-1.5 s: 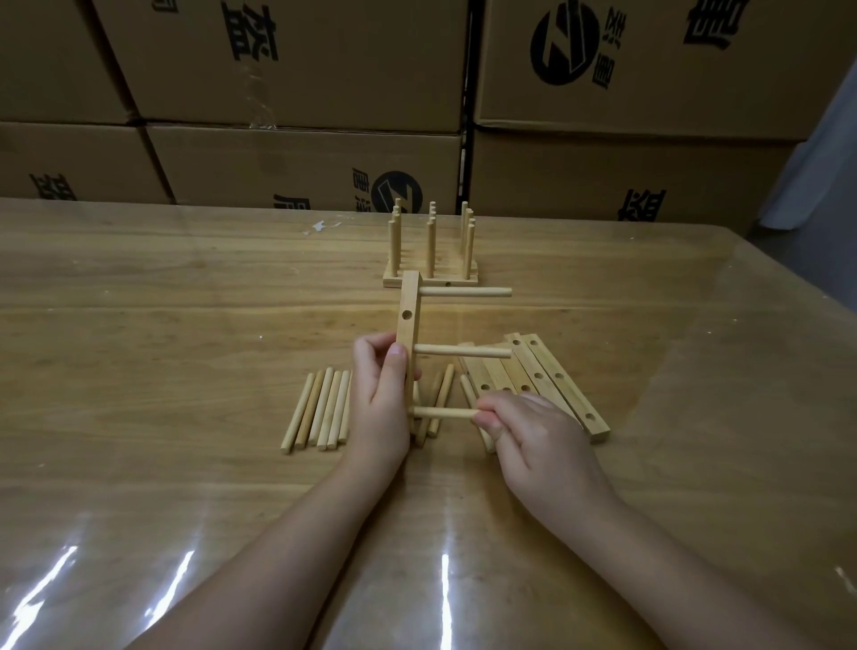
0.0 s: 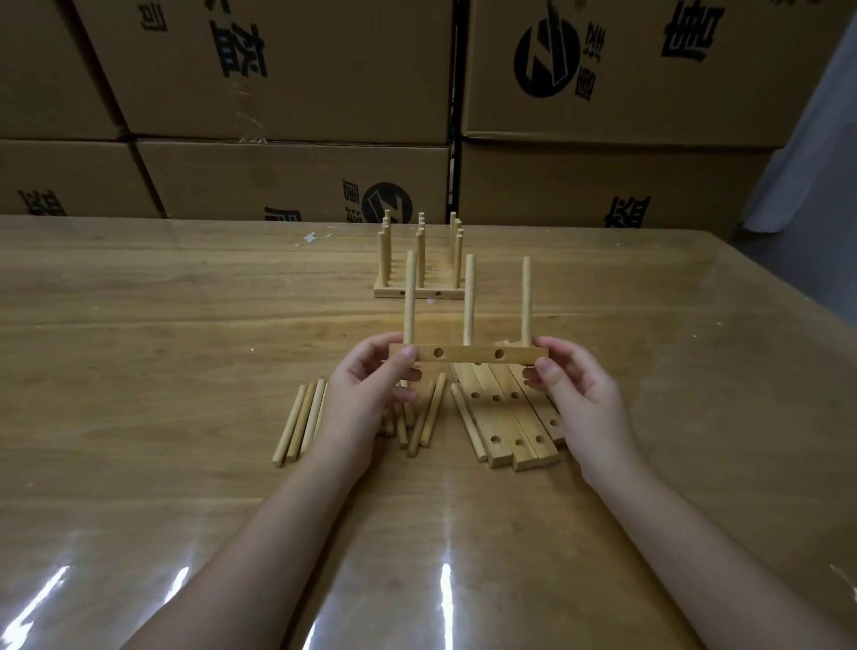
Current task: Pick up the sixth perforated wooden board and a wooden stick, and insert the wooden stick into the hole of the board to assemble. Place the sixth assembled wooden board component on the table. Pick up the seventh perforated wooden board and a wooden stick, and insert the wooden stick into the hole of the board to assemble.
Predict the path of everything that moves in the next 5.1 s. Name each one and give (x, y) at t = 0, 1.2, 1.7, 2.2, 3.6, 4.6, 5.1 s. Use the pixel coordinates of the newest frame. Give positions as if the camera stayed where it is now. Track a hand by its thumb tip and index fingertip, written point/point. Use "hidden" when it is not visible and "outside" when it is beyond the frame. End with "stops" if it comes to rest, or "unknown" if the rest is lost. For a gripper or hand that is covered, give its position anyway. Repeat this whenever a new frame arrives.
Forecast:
perforated wooden board: (469, 354) (417, 305) stops
perforated wooden board: (545, 406) (545, 406) (545, 406) (545, 406) (399, 395) (371, 388) (373, 388)
round wooden stick: (526, 302) (452, 268) stops
round wooden stick: (433, 409) (433, 409) (433, 409) (433, 409) hidden (418, 392) (425, 398)
left hand: (414, 353)/(413, 337) (381, 308)/(376, 296) (380, 299)/(369, 285) (394, 313)/(398, 305) (412, 366)/(421, 376) (388, 345)/(411, 377) (389, 347)/(412, 376)
right hand: (539, 359)/(536, 336) (531, 375)/(519, 367) (530, 377)/(518, 369) (538, 384)/(557, 362) (429, 398)/(421, 390) (423, 444)/(404, 417) (436, 419)/(425, 380)

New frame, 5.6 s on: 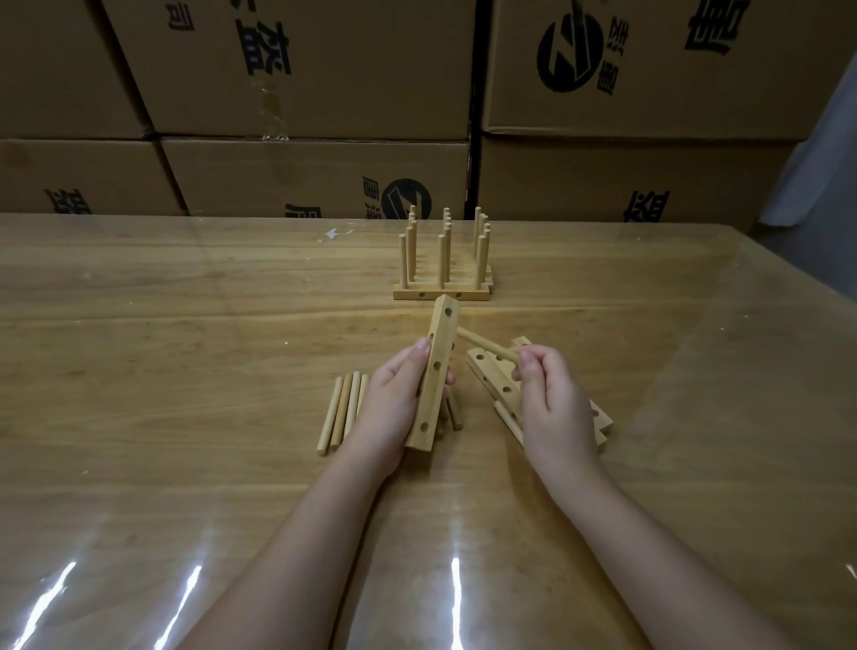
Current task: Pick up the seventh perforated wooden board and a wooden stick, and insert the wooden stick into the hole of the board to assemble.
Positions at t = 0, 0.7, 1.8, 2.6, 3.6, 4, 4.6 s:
perforated wooden board: (434, 373) (443, 383) (454, 395) (448, 388) (451, 398) (452, 402) (452, 406)
round wooden stick: (498, 350) (511, 339) (527, 336) (511, 350) (514, 353) (514, 357) (510, 365)
left hand: (428, 339)/(460, 361) (447, 349)/(460, 323) (461, 361)/(475, 336) (451, 357)/(464, 331) (455, 365)/(467, 339) (459, 371)/(467, 341) (459, 376)/(466, 345)
right hand: (523, 355)/(504, 358) (531, 350)/(516, 333) (513, 344)/(515, 326) (517, 357)/(507, 338) (521, 358)/(516, 346) (525, 360)/(517, 349) (526, 361)/(511, 352)

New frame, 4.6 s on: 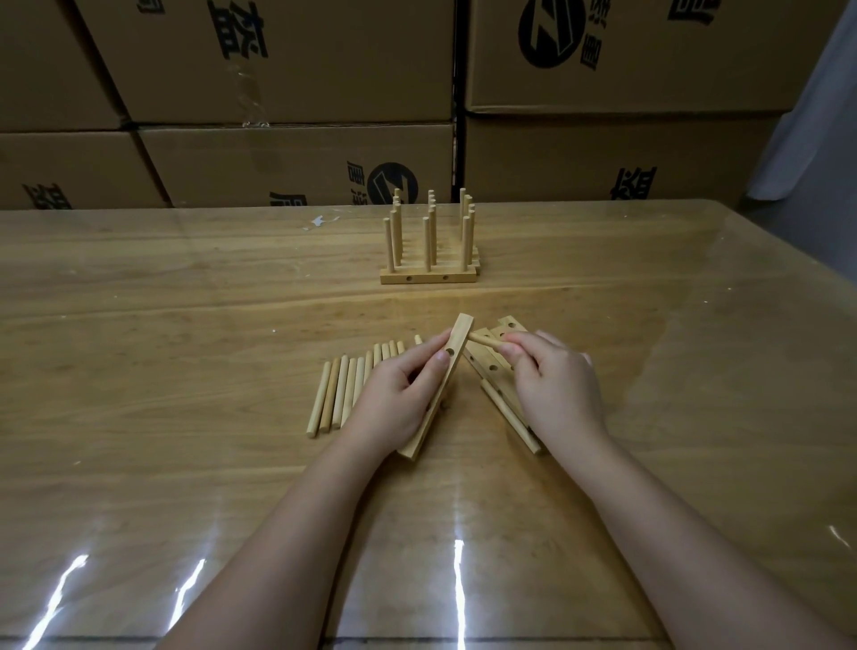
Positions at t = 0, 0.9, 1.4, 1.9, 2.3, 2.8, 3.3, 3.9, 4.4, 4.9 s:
perforated wooden board: (438, 385) (441, 376) (442, 384) (406, 356) (411, 361) (412, 360) (406, 356) (413, 364) stops
round wooden stick: (495, 344) (490, 344) (491, 351) (449, 282) (455, 285) (452, 282) (441, 271) (462, 287) (468, 290) (474, 303)
round wooden stick: (510, 415) (510, 415) (510, 415) (510, 415) (491, 409) (467, 401) (449, 339) (460, 345) (449, 363) (443, 363)
left hand: (444, 356)/(450, 326) (461, 387)/(467, 322) (458, 394)/(472, 330) (418, 342)/(409, 300) (417, 342)/(404, 301) (416, 341)/(403, 304) (391, 319)/(415, 309) (406, 323)/(412, 311) (405, 327)/(410, 314) (414, 331)/(427, 312)
right hand: (510, 339)/(496, 331) (495, 346)/(496, 352) (497, 344)/(493, 368) (525, 324)/(516, 327) (459, 393)/(476, 367) (478, 345)/(478, 348) (494, 333)/(491, 326) (467, 350)/(461, 339) (460, 365)/(438, 347) (469, 372)/(448, 357)

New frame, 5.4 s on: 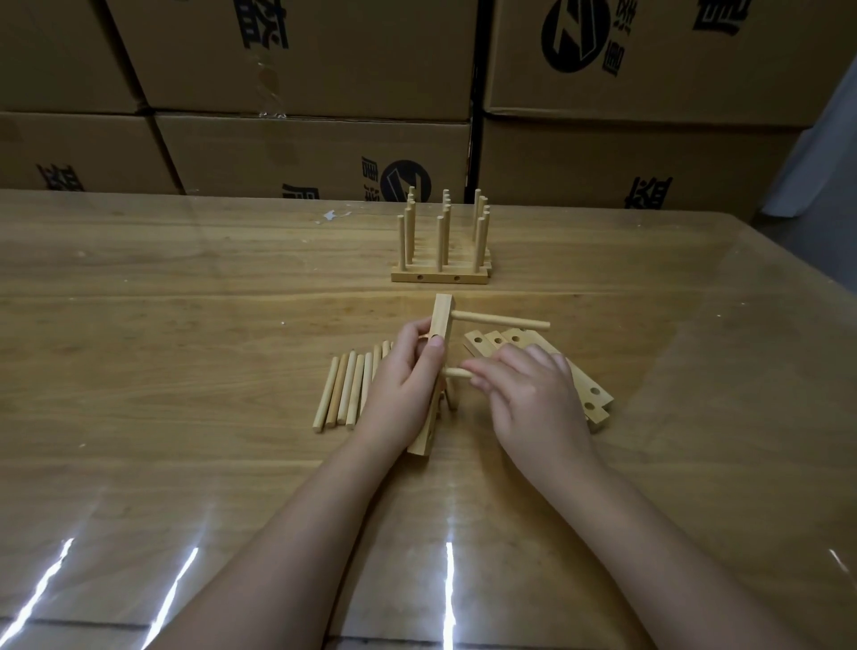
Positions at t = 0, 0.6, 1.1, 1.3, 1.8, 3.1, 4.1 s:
perforated wooden board: (433, 375) (416, 361) (419, 365) (423, 362) (413, 356) (411, 355) (393, 352)
round wooden stick: (499, 319) (467, 290) (473, 298) (474, 291) (451, 274) (444, 269) (428, 270)
round wooden stick: (463, 373) (468, 348) (470, 353) (476, 345) (455, 326) (449, 323) (435, 321)
round wooden stick: (449, 391) (449, 391) (449, 391) (449, 391) (453, 371) (477, 362) (453, 388)
left hand: (443, 338)/(451, 322) (407, 321)/(413, 307) (416, 324)/(428, 311) (418, 319)/(432, 308) (400, 318)/(425, 316) (393, 319)/(418, 319) (378, 315)/(394, 305)
right hand: (482, 377)/(463, 367) (508, 340)/(500, 341) (507, 340)/(503, 349) (530, 331)/(523, 304) (452, 398)/(453, 383) (466, 376)/(453, 361) (438, 389)/(429, 390)

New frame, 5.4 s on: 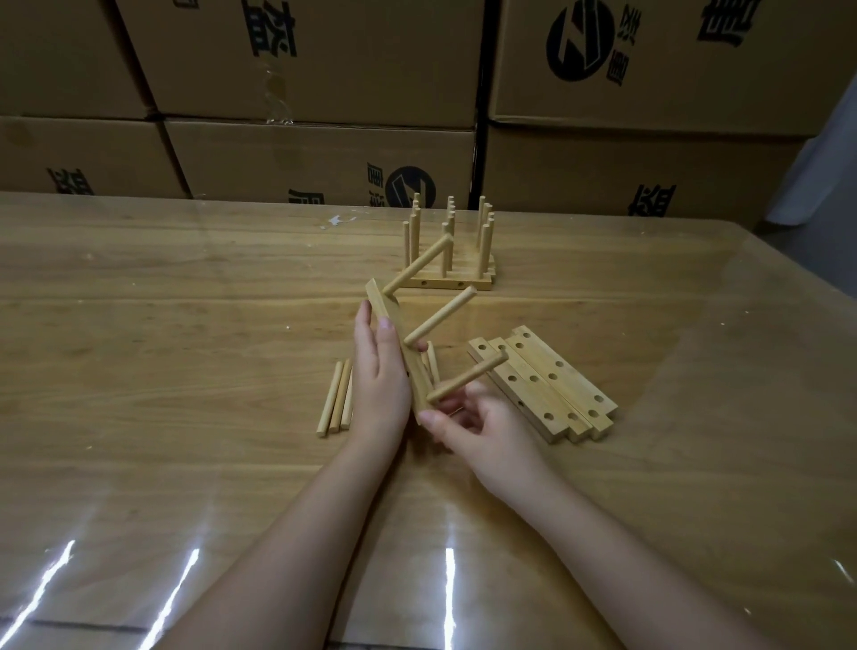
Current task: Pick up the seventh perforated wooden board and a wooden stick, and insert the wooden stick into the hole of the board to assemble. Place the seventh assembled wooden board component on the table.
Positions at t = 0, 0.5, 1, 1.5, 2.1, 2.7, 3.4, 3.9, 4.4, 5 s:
perforated wooden board: (402, 348) (451, 342) (457, 352) (463, 358) (492, 342) (493, 348) (447, 321) (422, 306) (433, 292) (443, 293)
round wooden stick: (418, 264) (408, 271) (403, 285) (411, 291) (443, 276) (440, 291) (395, 266) (388, 256) (394, 258) (406, 256)
round wooden stick: (441, 315) (460, 287) (459, 295) (467, 304) (498, 286) (496, 293) (450, 268) (429, 265) (433, 260) (444, 257)
round wooden stick: (467, 377) (521, 299) (522, 298) (530, 308) (563, 293) (559, 293) (506, 269) (470, 273) (472, 262) (481, 261)
left hand: (383, 315)/(368, 292) (391, 315)/(392, 302) (394, 313)/(414, 321) (401, 317)/(424, 327) (427, 333)/(427, 311) (447, 347)/(437, 318) (399, 327)/(385, 298) (383, 301)/(378, 283) (400, 289)/(392, 277) (403, 280)/(393, 266)
right hand: (416, 413)/(425, 397) (509, 346)/(502, 339) (524, 328)/(500, 317) (521, 334)/(499, 339) (556, 322)/(538, 324) (559, 321)/(539, 321) (549, 319)/(540, 323) (535, 329)/(523, 335) (526, 333)/(514, 341) (550, 326)/(532, 329)

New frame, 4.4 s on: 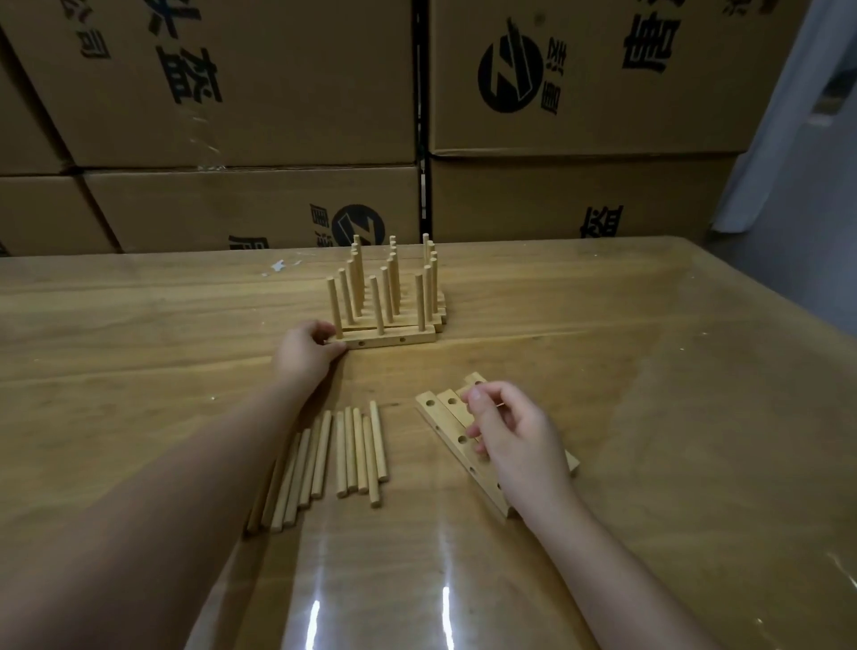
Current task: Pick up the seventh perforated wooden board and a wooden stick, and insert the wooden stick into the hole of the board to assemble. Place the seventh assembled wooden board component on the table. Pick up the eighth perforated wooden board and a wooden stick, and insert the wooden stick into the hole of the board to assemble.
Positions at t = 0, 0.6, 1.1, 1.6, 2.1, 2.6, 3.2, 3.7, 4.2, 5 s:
perforated wooden board: (477, 381) (477, 381) (477, 381) (496, 407) (455, 407) (337, 439) (357, 448) (367, 460) (359, 452) (362, 452)
round wooden stick: (378, 440) (378, 440) (378, 440) (378, 440) (378, 440) (378, 440) (389, 441) (399, 442) (425, 412) (416, 401)
left hand: (343, 340)/(335, 327) (346, 330)/(335, 314) (366, 414)/(390, 409) (373, 442)/(398, 432) (412, 447)/(419, 426) (337, 404)/(361, 415) (358, 410)/(390, 420) (372, 413)/(404, 434) (357, 410)/(390, 400) (363, 411)/(380, 392)
right hand: (472, 390)/(460, 399) (496, 381)/(476, 387) (483, 417)/(507, 381) (485, 417)/(506, 383) (456, 403)/(468, 377) (421, 467)/(413, 439) (401, 495)/(368, 450) (407, 476)/(411, 455) (439, 430)/(441, 423) (449, 414)/(440, 386)

